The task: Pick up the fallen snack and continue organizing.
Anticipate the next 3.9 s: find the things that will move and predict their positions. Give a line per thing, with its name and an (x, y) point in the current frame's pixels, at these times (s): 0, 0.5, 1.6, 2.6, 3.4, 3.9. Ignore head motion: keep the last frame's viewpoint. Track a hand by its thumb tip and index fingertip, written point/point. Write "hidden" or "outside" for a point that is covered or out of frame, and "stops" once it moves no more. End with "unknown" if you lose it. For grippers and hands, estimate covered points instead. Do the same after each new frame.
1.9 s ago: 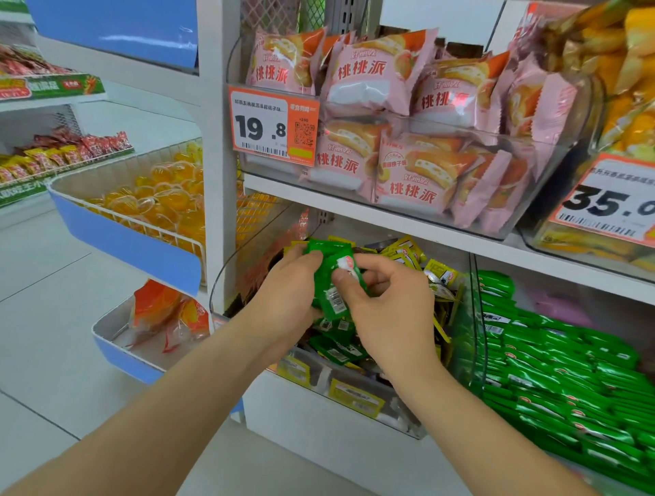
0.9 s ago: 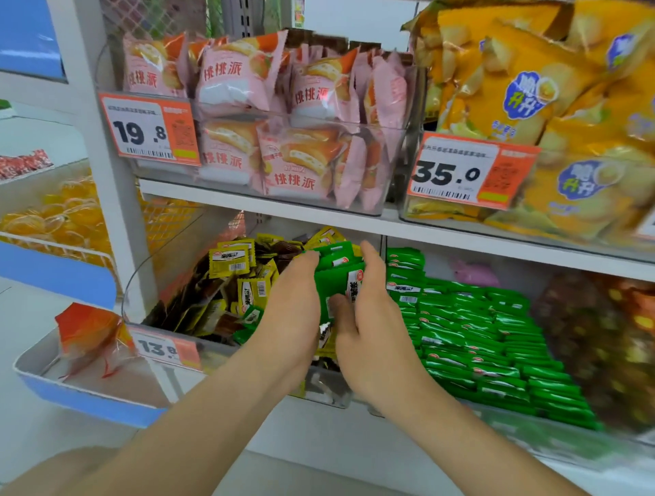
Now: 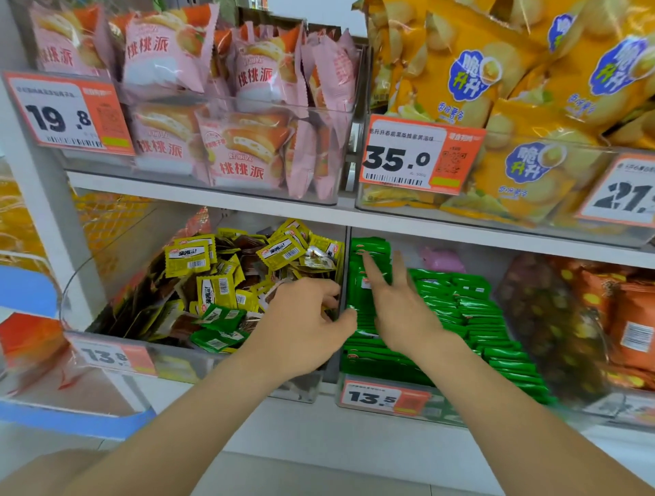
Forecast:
stack of green snack packets: (219, 327) (219, 327) hidden (218, 296) (176, 289) (179, 286)
yellow snack packet: hidden hidden hidden hidden (264, 333) (261, 303)
left hand: (354, 308)/(342, 312) (359, 304)/(359, 298) (217, 306)/(197, 320) (212, 292)/(215, 275) (168, 287)/(180, 264) (170, 278)/(179, 252)
right hand: (392, 322)/(366, 254) (372, 309)/(380, 254) (260, 314)/(233, 297) (253, 292)/(236, 266) (264, 359)/(241, 329) (264, 284)/(257, 283)

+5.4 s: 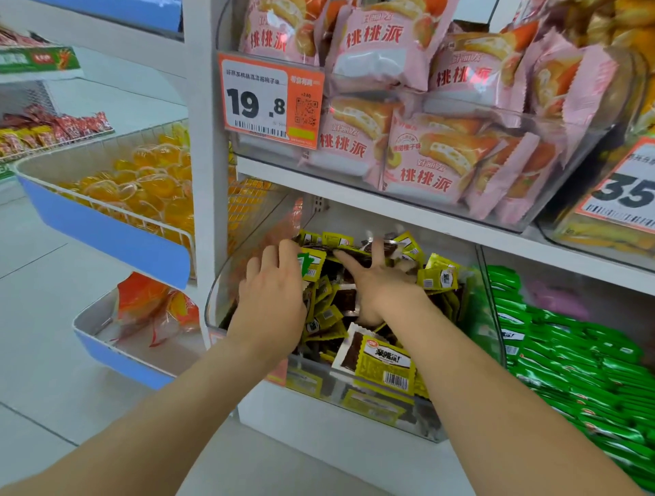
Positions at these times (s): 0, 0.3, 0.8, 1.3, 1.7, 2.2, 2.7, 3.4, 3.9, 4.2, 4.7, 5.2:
stack of green snack packets: (305, 265) (303, 264) (301, 259) (287, 254) (293, 247) (297, 239) (296, 254) (344, 258) (335, 266) (327, 260) (319, 259) (311, 261)
left hand: (287, 293)/(295, 256) (286, 295)/(295, 256) (280, 290)/(292, 260) (273, 268)/(281, 238) (277, 261)/(285, 234) (281, 243)/(284, 221) (281, 261)/(293, 227) (338, 262)/(353, 220) (331, 261)/(338, 233) (318, 252)/(325, 225) (310, 254)/(314, 226) (300, 256)/(306, 229)
right hand: (368, 315)/(340, 249) (363, 332)/(336, 256) (366, 327)/(332, 261) (355, 319)/(334, 256) (347, 305)/(338, 268) (335, 286)/(328, 255) (383, 291)/(394, 240) (425, 271)/(412, 259) (382, 257)/(387, 250) (404, 318)/(387, 267) (367, 315)/(381, 294) (361, 306)/(362, 284)

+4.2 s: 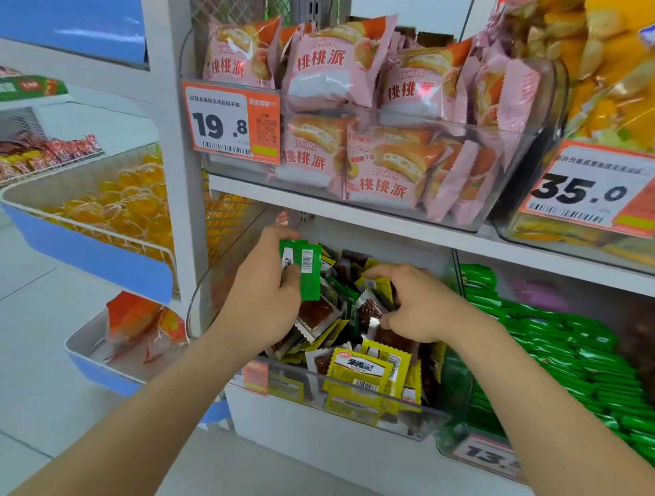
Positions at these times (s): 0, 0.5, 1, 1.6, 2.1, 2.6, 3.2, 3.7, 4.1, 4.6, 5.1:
stack of green snack packets: (302, 268) (295, 267) (288, 270) (281, 276) (307, 296) (288, 277) (320, 281) (348, 292) (355, 287) (477, 324) (482, 337)
left hand: (293, 261)/(297, 235) (286, 263)/(289, 237) (277, 266)/(281, 240) (271, 274)/(272, 245) (296, 291)/(303, 257) (279, 276)/(281, 246) (301, 267)/(306, 233) (323, 285)/(343, 253) (332, 283)/(335, 232) (455, 281)/(478, 287) (477, 350)/(476, 342)
right hand: (382, 321)/(364, 272) (347, 319)/(363, 298) (343, 311)/(344, 290) (358, 318)/(353, 275) (383, 365)/(343, 301) (330, 303)/(322, 295) (337, 272)/(337, 269) (327, 313)/(360, 280) (371, 297)/(351, 274) (467, 331)/(478, 293) (483, 366)/(471, 307)

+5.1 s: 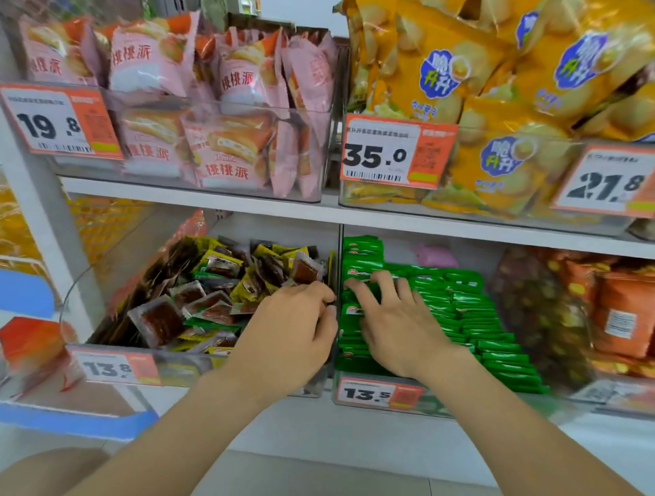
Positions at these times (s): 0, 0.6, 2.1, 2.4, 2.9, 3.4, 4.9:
stack of green snack packets: hidden hidden (251, 269) (229, 292) (255, 260) (227, 286) (160, 265)
left hand: (337, 304)/(340, 299) (274, 291)/(292, 287) (209, 300)/(223, 282) (205, 302)/(206, 280) (198, 292)/(196, 281) (216, 289)/(197, 248) (167, 266)/(157, 252)
right hand: (367, 322)/(351, 272) (369, 310)/(357, 269) (254, 280)/(266, 292) (226, 312)/(237, 319) (261, 258)/(262, 279) (229, 288)/(240, 300) (177, 281)/(166, 269)

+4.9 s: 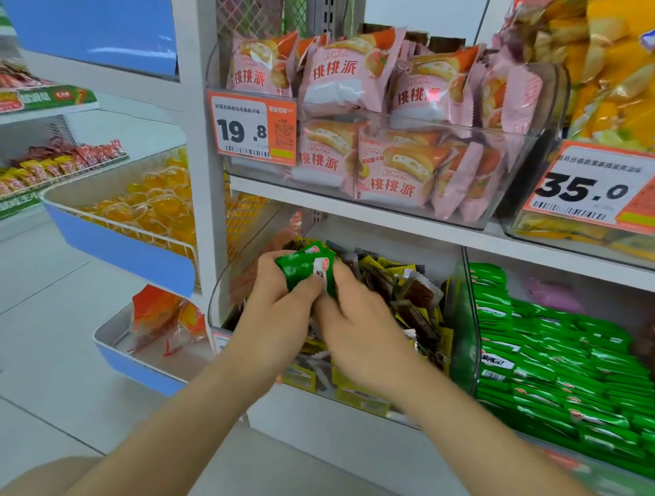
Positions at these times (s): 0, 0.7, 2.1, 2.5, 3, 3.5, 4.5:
stack of green snack packets: (308, 270) (264, 264) (337, 288) (347, 289) (367, 284) (339, 284) (367, 301)
left hand: (315, 272)/(306, 257) (270, 264)/(260, 246) (335, 283)/(331, 265) (344, 285)/(339, 269) (357, 273)/(362, 262) (332, 271)/(329, 263) (352, 278)/(377, 281)
right hand: (323, 289)/(311, 275) (329, 297)/(326, 250) (394, 329)/(384, 320) (402, 333)/(399, 327) (390, 281)/(397, 280) (405, 333)/(381, 314) (379, 324)/(375, 308)

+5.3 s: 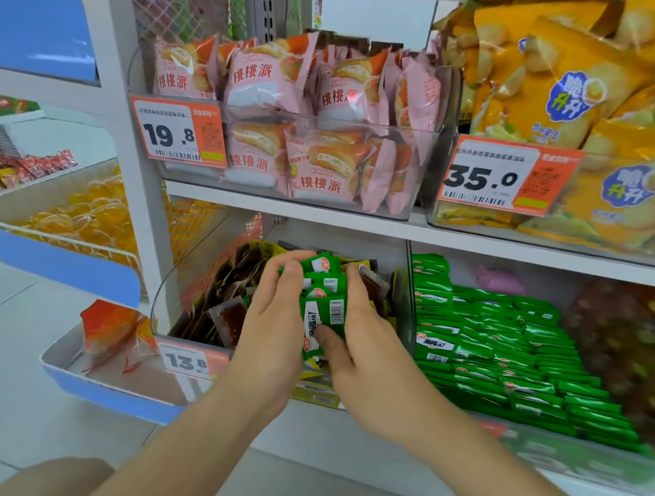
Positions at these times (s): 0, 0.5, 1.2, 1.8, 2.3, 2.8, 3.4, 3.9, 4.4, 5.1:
stack of green snack packets: (322, 303) (370, 295) (496, 341) (476, 353) (480, 364) (480, 364) (480, 364) (480, 364) hidden hidden
left hand: (296, 266)/(319, 260) (313, 262)/(340, 244) (387, 310)/(404, 307) (409, 335)/(417, 316) (447, 370)/(442, 350) (439, 373)/(438, 341) (434, 361)/(411, 341) (420, 338)/(424, 316) (230, 315)/(222, 294) (226, 318)/(224, 306)
right hand: (313, 325)/(347, 255) (355, 319)/(375, 270) (471, 356)/(462, 306) (446, 372)/(433, 305) (447, 330)/(442, 335) (484, 341)/(477, 339) (480, 343)/(459, 324) (445, 352)/(456, 315) (291, 319)/(300, 323) (304, 302)/(289, 284)

